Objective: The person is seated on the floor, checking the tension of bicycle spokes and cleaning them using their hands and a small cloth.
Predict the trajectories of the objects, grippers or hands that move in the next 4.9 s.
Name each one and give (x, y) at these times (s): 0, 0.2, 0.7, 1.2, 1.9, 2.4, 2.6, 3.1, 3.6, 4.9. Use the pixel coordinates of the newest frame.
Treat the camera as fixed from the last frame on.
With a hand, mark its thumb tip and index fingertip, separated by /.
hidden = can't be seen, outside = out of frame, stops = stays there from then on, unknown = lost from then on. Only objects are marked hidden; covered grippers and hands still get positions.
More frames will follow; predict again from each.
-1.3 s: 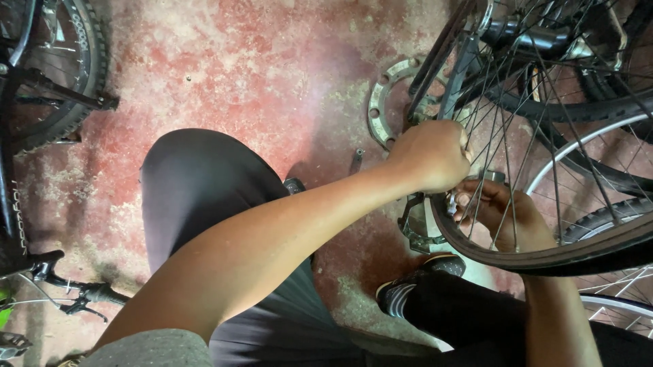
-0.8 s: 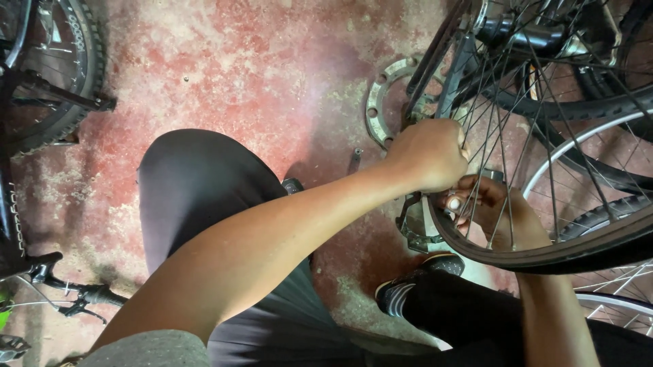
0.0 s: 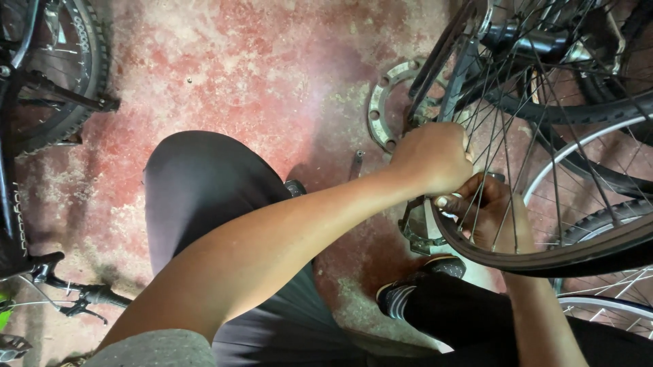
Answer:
small metal spoke wrench: (448, 211) (451, 212) (487, 195) (484, 195) (458, 204) (454, 202) (453, 200) (451, 203) (460, 200) (467, 185)
left hand: (452, 164)/(450, 162) (462, 159)/(463, 162) (456, 151)/(458, 151) (447, 150)/(449, 141) (450, 155)/(457, 154) (453, 154)/(457, 154) (451, 155)/(452, 151) (453, 153)/(454, 151) (464, 197)/(443, 187) (452, 185)/(444, 180)
right hand: (444, 204)/(463, 201) (444, 206)/(454, 202) (491, 191)/(484, 180) (484, 196)/(479, 181) (466, 201)/(467, 187) (458, 206)/(460, 185) (467, 195)/(464, 187) (464, 197)/(457, 189) (455, 207)/(467, 186) (467, 200)/(466, 183)

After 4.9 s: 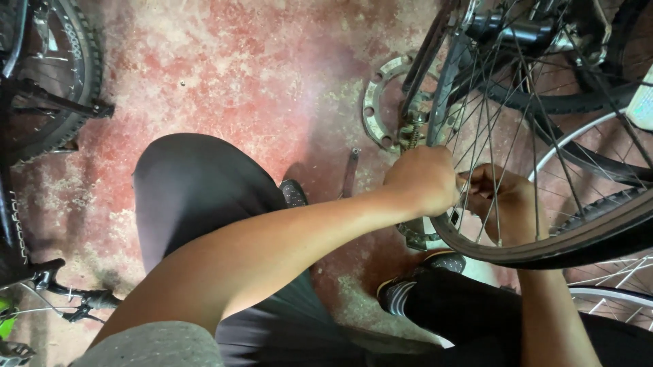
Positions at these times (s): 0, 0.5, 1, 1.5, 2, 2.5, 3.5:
small metal spoke wrench: (462, 186) (462, 185) (461, 185) (458, 186) (450, 195) (449, 197) (442, 200)
left hand: (447, 186)/(438, 181) (443, 169)/(438, 166) (448, 157)/(438, 160) (447, 162)/(436, 161) (439, 169)/(436, 163) (437, 170)/(436, 166) (449, 162)/(442, 170)
right hand: (462, 201)/(461, 184) (452, 200)/(454, 180) (467, 186)/(473, 175) (460, 190)/(469, 177) (448, 201)/(452, 183) (452, 201)/(453, 185) (456, 210)/(446, 186)

